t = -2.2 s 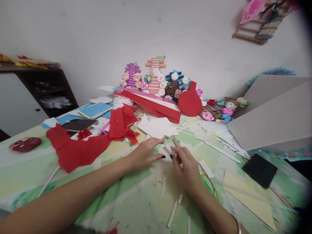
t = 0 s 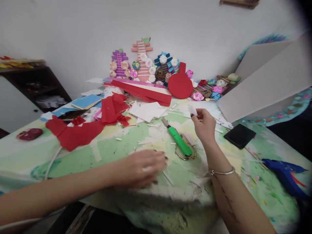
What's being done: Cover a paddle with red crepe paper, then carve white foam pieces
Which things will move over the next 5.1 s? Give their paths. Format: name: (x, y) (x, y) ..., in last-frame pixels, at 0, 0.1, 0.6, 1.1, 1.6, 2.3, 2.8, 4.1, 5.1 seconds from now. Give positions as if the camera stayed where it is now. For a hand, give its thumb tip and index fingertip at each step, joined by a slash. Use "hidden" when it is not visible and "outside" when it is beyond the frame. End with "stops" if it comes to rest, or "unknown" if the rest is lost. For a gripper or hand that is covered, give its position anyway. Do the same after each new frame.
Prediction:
small white foam rectangle: (193, 110) (192, 111) (190, 111) (188, 113) (183, 115) (183, 119) (182, 126) hidden (189, 138)
left hand: (152, 178)/(164, 168) (167, 212)/(183, 196) (119, 136)/(124, 129) (162, 150)/(170, 143) (143, 130)/(148, 124) (140, 127)/(145, 124) (147, 131)/(150, 123) (140, 126)/(140, 130) (141, 122)/(137, 130)
right hand: (194, 115)/(193, 113) (193, 116)/(193, 113) (191, 116)/(190, 114) (189, 117)/(188, 114) (186, 119)/(183, 115) (186, 123)/(183, 121) (188, 125)/(186, 120) (179, 128)/(180, 127) unknown

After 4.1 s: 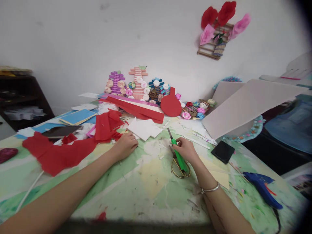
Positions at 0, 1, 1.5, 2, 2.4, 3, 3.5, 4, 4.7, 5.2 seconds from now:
green utility knife: (177, 152) (171, 164) stops
white foam sheet with a curved cutout: (144, 129) (144, 129) (144, 129) (144, 129) (141, 114) (139, 124) (158, 128) (161, 123) (156, 120) (143, 122)
left hand: (138, 144)/(137, 148) (139, 140)/(134, 148) (137, 140)/(135, 148) (141, 146)/(144, 140) (131, 129)/(133, 121) (133, 129)/(127, 112) (138, 145)/(139, 135) (115, 151)/(118, 153) (144, 152)/(140, 154) (125, 123)/(126, 121)

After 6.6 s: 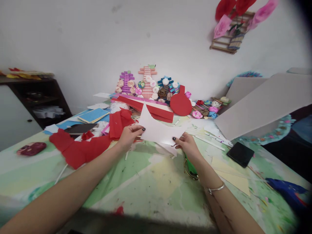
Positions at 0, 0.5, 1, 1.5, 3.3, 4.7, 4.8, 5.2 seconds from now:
left hand: (146, 130)/(146, 129) (142, 131)/(143, 131) (140, 132)/(141, 132) (140, 133)/(140, 133) (141, 129)/(139, 139) (142, 127)/(147, 131) (140, 126)/(147, 133) (137, 136)/(144, 121)
right hand: (173, 138)/(174, 134) (171, 139)/(172, 135) (170, 140)/(171, 135) (170, 139)/(172, 136) (177, 135)/(178, 133) stops

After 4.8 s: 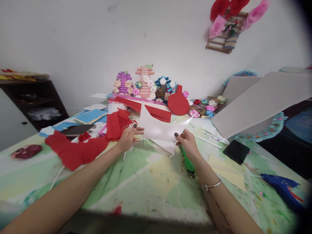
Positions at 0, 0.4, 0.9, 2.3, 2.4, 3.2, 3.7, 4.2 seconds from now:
green utility knife: (187, 159) (187, 159) (187, 159) (204, 144) (203, 143) (208, 151) stops
white foam sheet with a curved cutout: (159, 128) (159, 128) (159, 126) (141, 119) (140, 118) (141, 120) stops
left hand: (137, 126)/(145, 133) (134, 136)/(141, 120) (131, 134)/(141, 122) (136, 126)/(133, 124) stops
right hand: (175, 134)/(175, 131) (175, 133)/(176, 132) (175, 132)/(177, 134) (197, 136)/(199, 137) (198, 140)/(202, 139) (185, 142)/(183, 142) (187, 142)/(183, 140) (185, 142)/(182, 140)

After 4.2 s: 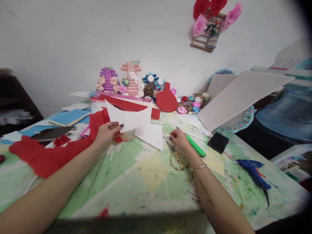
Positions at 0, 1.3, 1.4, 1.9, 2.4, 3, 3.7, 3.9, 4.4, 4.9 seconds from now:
green utility knife: (195, 145) (195, 145) (195, 145) (195, 145) (195, 145) (195, 145) (183, 137) (191, 142) (185, 137) (185, 130)
white foam sheet with a curved cutout: (128, 118) (129, 120) (129, 120) (128, 118) (120, 113) (121, 113) (132, 118) (136, 120) (132, 128) (118, 109)
white four-sided foam sheet: (152, 136) (152, 136) (152, 136) (152, 136) (146, 134) (148, 128) stops
short white foam strip: (168, 136) (165, 134) (165, 134) (159, 132) (150, 130) stops
left hand: (123, 126)/(120, 123) (123, 127)/(121, 124) (123, 127)/(121, 124) (121, 126)/(119, 123) (113, 122)/(110, 119) (115, 124)/(113, 119) (121, 126)/(120, 123) (122, 126)/(121, 122) (120, 119)/(121, 114) (117, 89)/(120, 93)
right hand: (173, 137)/(170, 136) (171, 136)/(167, 133) (171, 136)/(167, 134) (163, 134)/(162, 132) (154, 151)/(154, 136) (172, 132)/(168, 129) (179, 141)/(179, 140) (177, 136)/(177, 133) (185, 141)/(189, 139) (184, 127)/(183, 131)

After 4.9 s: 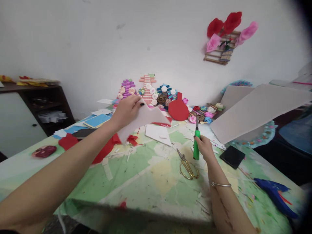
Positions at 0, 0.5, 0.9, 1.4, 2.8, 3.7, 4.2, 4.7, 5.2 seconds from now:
green utility knife: (196, 140) (177, 147) (168, 149) (162, 151) (156, 149) stops
white foam sheet with a curved cutout: (140, 118) (147, 136) (150, 133) stops
left hand: (141, 103)/(142, 105) (152, 129)/(150, 126) (145, 137)/(148, 126) (146, 136)/(147, 129) (145, 136)/(146, 130) (145, 136)/(145, 130) (146, 136)/(145, 130) stops
right hand: (195, 137)/(194, 141) (171, 149)/(170, 141) (165, 153)/(165, 135) (161, 156)/(158, 138) (160, 158)/(157, 140) (159, 164)/(157, 144) (158, 160)/(156, 142) (158, 161)/(156, 139) (159, 162)/(156, 143)

